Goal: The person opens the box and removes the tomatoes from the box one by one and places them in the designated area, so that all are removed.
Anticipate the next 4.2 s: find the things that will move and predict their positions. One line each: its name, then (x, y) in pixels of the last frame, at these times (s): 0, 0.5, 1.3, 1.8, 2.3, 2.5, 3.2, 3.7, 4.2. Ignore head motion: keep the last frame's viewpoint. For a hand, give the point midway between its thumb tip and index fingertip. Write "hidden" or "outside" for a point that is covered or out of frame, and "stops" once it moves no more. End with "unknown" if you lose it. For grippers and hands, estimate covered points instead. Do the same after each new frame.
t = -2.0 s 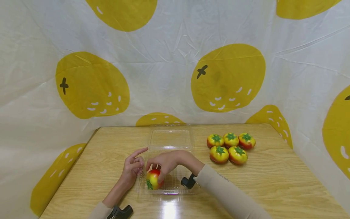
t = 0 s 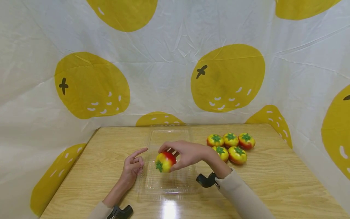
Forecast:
yellow and red tomato: (166, 162) (172, 158) (181, 155) (189, 154) (198, 151) (202, 149) (212, 144) (223, 139) (235, 137)
right hand: (167, 163) (174, 160) (185, 156) (193, 154) (203, 151) (208, 149) (218, 144) (228, 141) (238, 139)

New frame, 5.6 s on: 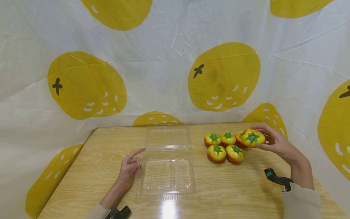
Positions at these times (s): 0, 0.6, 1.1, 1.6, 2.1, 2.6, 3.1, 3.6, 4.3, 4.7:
yellow and red tomato: (253, 138) (257, 143) (257, 148) (256, 151) (255, 153) stops
right hand: (259, 137) (263, 141) (263, 147) (263, 150) (262, 151) stops

